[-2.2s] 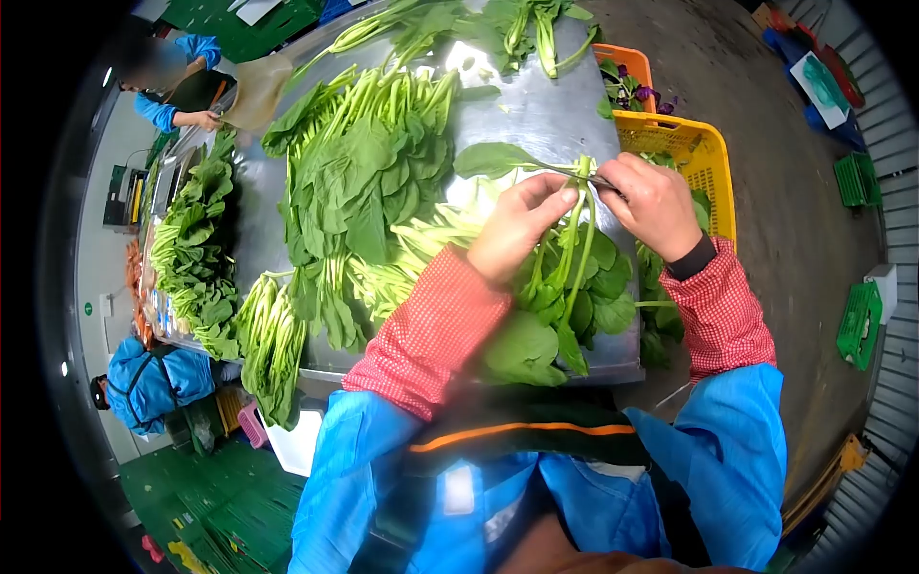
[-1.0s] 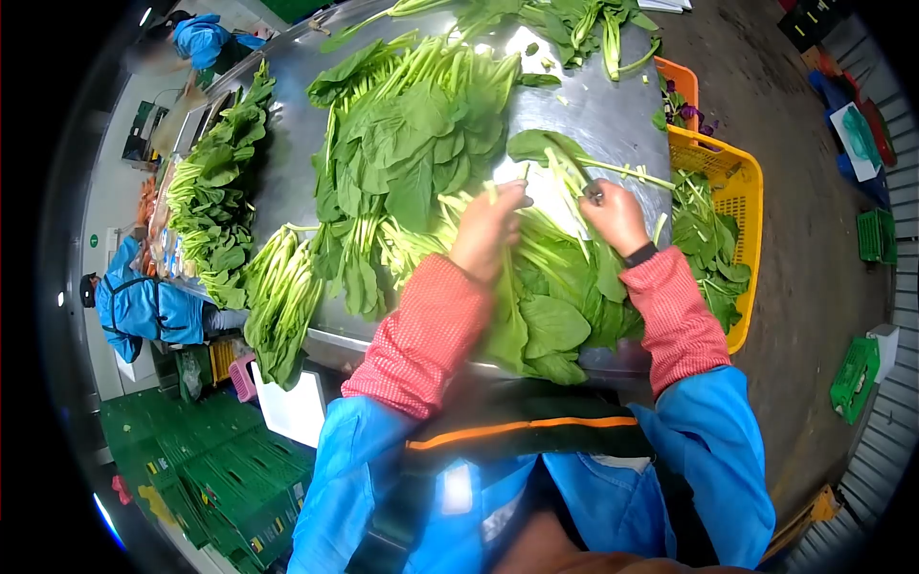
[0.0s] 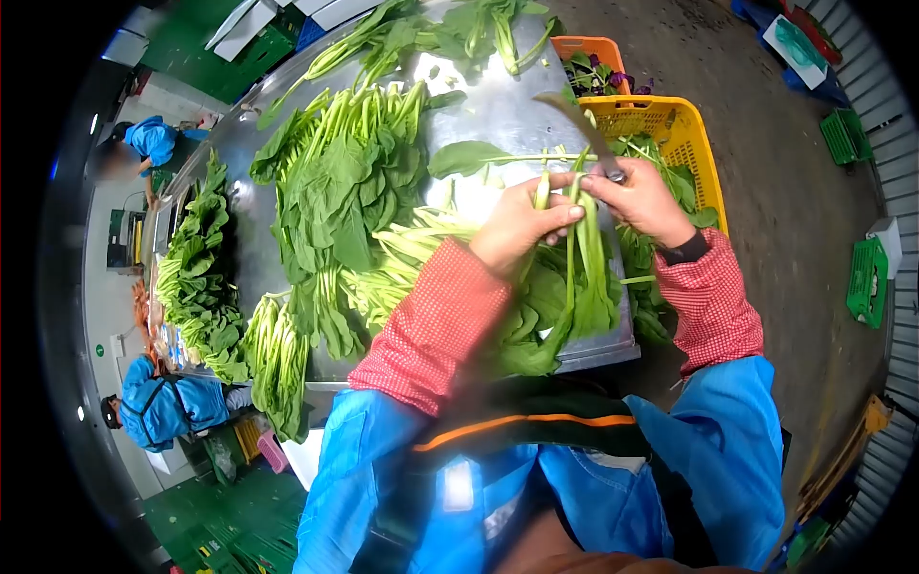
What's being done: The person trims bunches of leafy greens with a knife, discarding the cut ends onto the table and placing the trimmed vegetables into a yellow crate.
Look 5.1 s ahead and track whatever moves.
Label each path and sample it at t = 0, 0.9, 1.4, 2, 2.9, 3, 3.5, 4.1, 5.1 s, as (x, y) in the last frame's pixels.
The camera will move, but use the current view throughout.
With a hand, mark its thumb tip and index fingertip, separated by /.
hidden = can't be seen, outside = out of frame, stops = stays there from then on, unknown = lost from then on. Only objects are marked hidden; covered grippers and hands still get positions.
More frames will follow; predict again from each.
curved knife: (589, 129) (451, 129) (437, 172) (597, 128) (534, 58) (488, 112) (459, 176) (547, 149) (489, 88)
bunch of leafy greens: (563, 273) (404, 293) (397, 314) (534, 238) (456, 259) (400, 289) (374, 318) (486, 267) (473, 247)
left hand: (580, 209)/(580, 184) (359, 241)/(380, 227) (397, 239)/(399, 223) (547, 185)/(551, 167) (407, 188)/(439, 165) (288, 231)/(325, 201) (333, 256)/(351, 251) (510, 198)/(503, 166) (509, 174)/(464, 106)
right hand: (585, 181)/(585, 187) (453, 178)/(465, 175) (452, 217)/(454, 203) (604, 136)/(610, 127) (514, 116)/(514, 126) (494, 158)/(503, 157) (470, 204)/(480, 198) (550, 182)/(558, 170) (493, 130)/(511, 111)

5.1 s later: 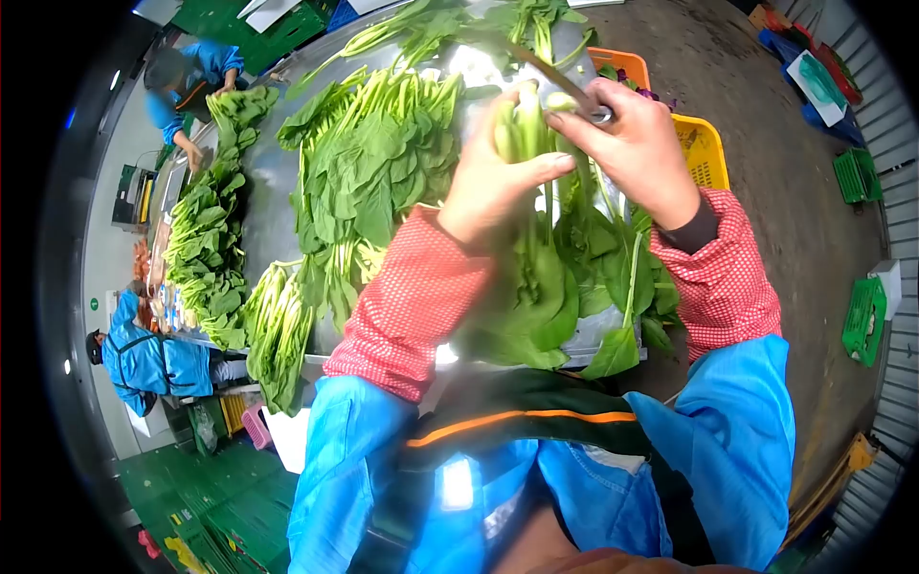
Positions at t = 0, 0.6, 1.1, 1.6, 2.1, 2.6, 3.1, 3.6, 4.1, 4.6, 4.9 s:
curved knife: (560, 80) (444, 133) (529, 137) (440, 213) (519, 114) (465, 206) (536, 147) (563, 104) (462, 204) (495, 182) (544, 147)
bunch of leafy greens: (534, 222) (408, 245) (246, 306) (277, 326) (276, 342) stops
bunch of leafy greens: hidden hidden hidden hidden hidden (478, 271) (522, 227) (488, 149) (390, 300) (490, 259) (491, 261)
left hand: (568, 162)/(528, 94) (377, 156)/(381, 136) (217, 250)/(243, 200) (291, 293)/(259, 277) (412, 208)/(409, 200) (449, 264)/(446, 255) (508, 177)/(511, 167) (358, 123)/(377, 110) (371, 235)/(376, 238) (499, 201)/(499, 194) (494, 196)/(501, 198)
right hand: (560, 119)/(575, 105) (442, 187)/(450, 149) (529, 157)/(545, 133) (442, 232)/(452, 213) (528, 146)/(529, 130) (467, 221)/(471, 203) (543, 171)/(554, 170) (575, 146)/(575, 143) (471, 226)/(475, 220) (529, 192)/(534, 179) (542, 188)/(547, 170)

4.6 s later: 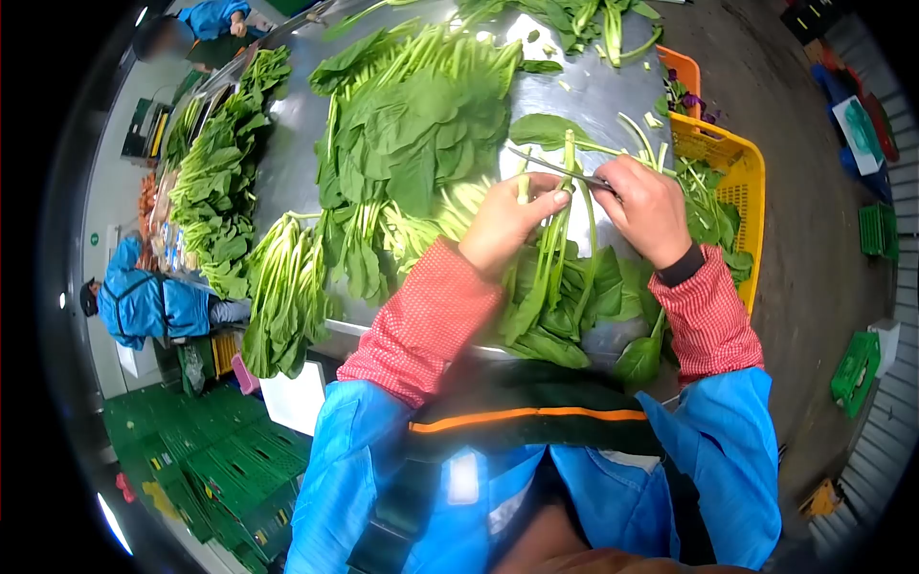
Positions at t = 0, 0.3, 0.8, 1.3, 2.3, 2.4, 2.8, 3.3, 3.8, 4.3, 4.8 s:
curved knife: (563, 171) (617, 144) (499, 201) (551, 182) (680, 144) (659, 147) (583, 161) (514, 178) (497, 207) (562, 190) (586, 169)
bunch of leafy greens: (543, 251) (544, 254) (443, 276) (495, 254) (563, 231) (572, 230) (563, 257) (386, 245) (392, 305) (498, 274) (561, 279)
left hand: (565, 193)/(562, 184) (561, 187)/(564, 188) (399, 200)/(411, 205) (520, 184)/(514, 172) (598, 177)/(576, 127) (613, 178)/(599, 122) (609, 208)/(623, 161) (289, 195)/(301, 168) (375, 249)/(382, 242) (524, 209)/(530, 197) (584, 244)/(581, 208)
right hand: (597, 189)/(604, 177) (609, 187)/(613, 168) (502, 217)/(510, 204) (562, 218)/(569, 202) (682, 170)/(692, 154) (684, 175)/(700, 166) (678, 192)/(679, 166) (528, 201)/(540, 193) (510, 238)/(514, 226) (573, 228)/(578, 215) (590, 218)/(589, 203)

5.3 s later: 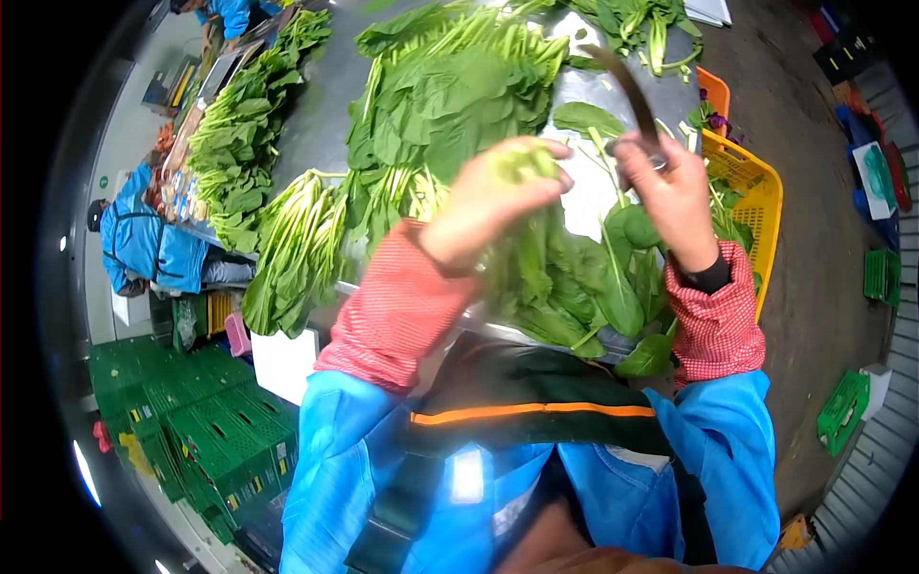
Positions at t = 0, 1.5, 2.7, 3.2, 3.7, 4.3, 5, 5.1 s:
curved knife: (635, 98) (532, 205) (679, 97) (651, 115) (631, 162) (606, 217) (720, 173) (733, 168)
bunch of leafy greens: (524, 237) (301, 247) stops
bunch of leafy greens: hidden (510, 252) (665, 184) (521, 172) (420, 217) (511, 242) (686, 241) (680, 228)
left hand: (563, 189)/(562, 147) (481, 200)/(463, 198) (612, 107)/(621, 100) (505, 90)/(537, 88) (363, 118)/(391, 135) (545, 164)/(543, 159) (657, 196)/(653, 161) (653, 187)/(646, 146)
right hand: (618, 151)/(612, 145) (527, 217)/(540, 211) (666, 149)/(664, 140) (646, 117)/(659, 116) (513, 224)/(532, 210) (598, 239)/(608, 219) (728, 186)/(728, 182) (728, 182)/(731, 173)

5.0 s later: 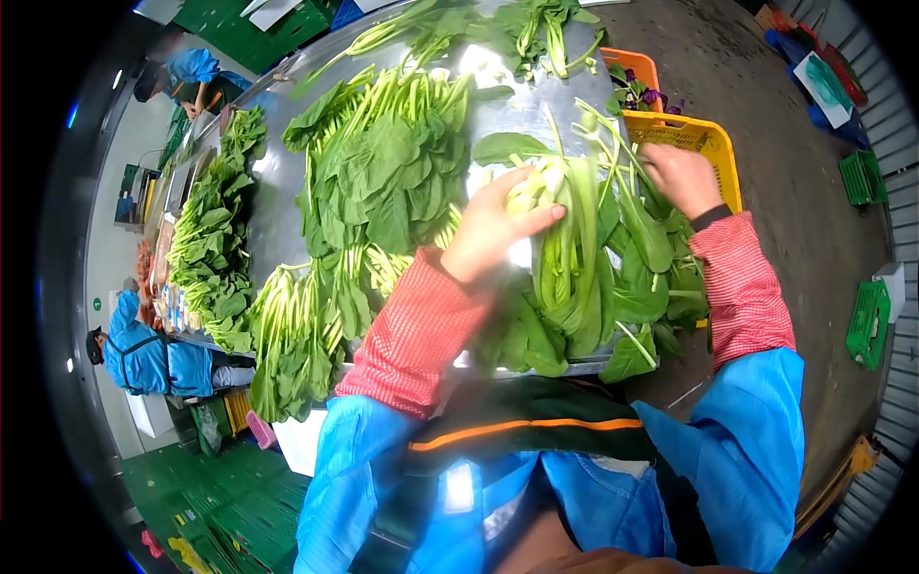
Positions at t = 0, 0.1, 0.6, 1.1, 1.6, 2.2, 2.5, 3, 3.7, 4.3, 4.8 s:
curved knife: (638, 155) (648, 145) (589, 142) (591, 134) (531, 112) (605, 124) (517, 204) (497, 205) (467, 206) (570, 146) (498, 169)
bunch of leafy greens: (560, 258) (553, 249) (557, 256) (560, 259) (539, 249) (379, 242) (298, 269) (291, 334) (278, 343) stops
bunch of leafy greens: hidden hidden hidden hidden hidden hidden hidden hidden (469, 285) (532, 278) (530, 257)
left hand: (557, 211)/(549, 176) (552, 203)/(539, 164) (551, 193)/(534, 167) (560, 201)/(552, 172) (567, 189)/(551, 123) (347, 153)/(378, 116) (191, 206)/(206, 164) (283, 282)/(260, 269) (412, 245)/(414, 226) (520, 223)/(519, 190) (540, 219)/(530, 155)
right hand: (650, 165)/(649, 161) (646, 162)/(649, 150) (597, 195)/(597, 174) (587, 195)/(593, 189) (538, 157)/(558, 135) (601, 138)/(610, 110) (531, 227)/(541, 212) (427, 304)/(433, 276) (468, 257)/(466, 238) (568, 192)/(565, 175) (528, 193)/(527, 167)

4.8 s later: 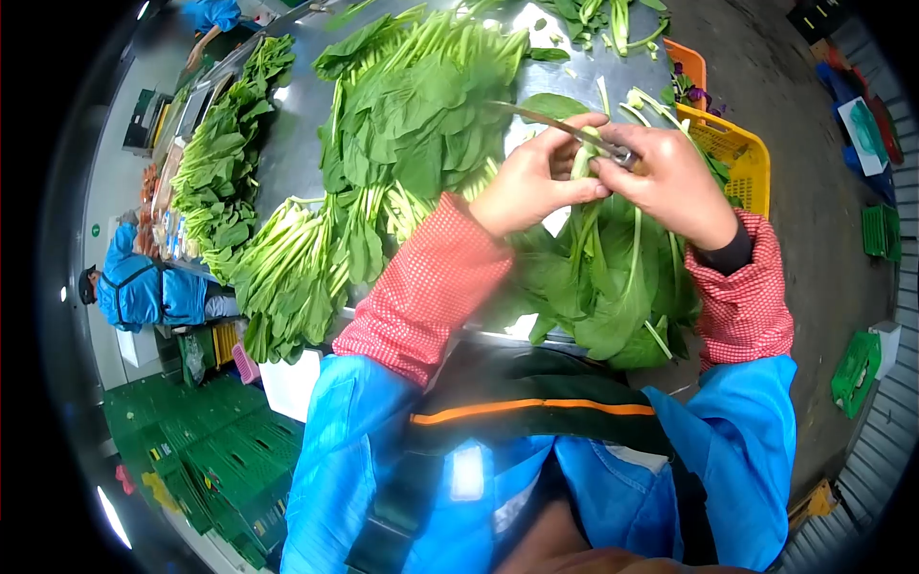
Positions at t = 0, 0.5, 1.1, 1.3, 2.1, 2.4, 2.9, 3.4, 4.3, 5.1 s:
curved knife: (572, 131) (568, 165) (564, 195) (598, 216) (683, 97) (572, 100) (553, 136) (542, 156) (595, 172) (651, 137)
bunch of leafy greens: (586, 230) (438, 269) (481, 271) (510, 252) (535, 236) (541, 248) (409, 251) (403, 268) (512, 252) (538, 243)
pile of loose leaves and stalks: (639, 265) (639, 265) (639, 265) (639, 265) (639, 265) (639, 265) (648, 224) (714, 227) stops
left hand: (605, 192)/(603, 124) (348, 163)/(373, 173) (516, 183)/(517, 184) (540, 172)/(538, 156) (565, 174)/(557, 161) (582, 184)/(567, 127) (320, 170)/(337, 162) (413, 196)/(414, 192) (553, 174)/(543, 168) (577, 181)/(579, 171)
right hand: (600, 163)/(600, 135) (500, 203)/(520, 178) (562, 233)/(562, 215) (585, 230)/(590, 210) (651, 151)/(647, 152) (572, 154)/(571, 143) (559, 235)/(566, 213) (551, 169)/(570, 169) (582, 209)/(587, 196) (642, 174)/(643, 161)

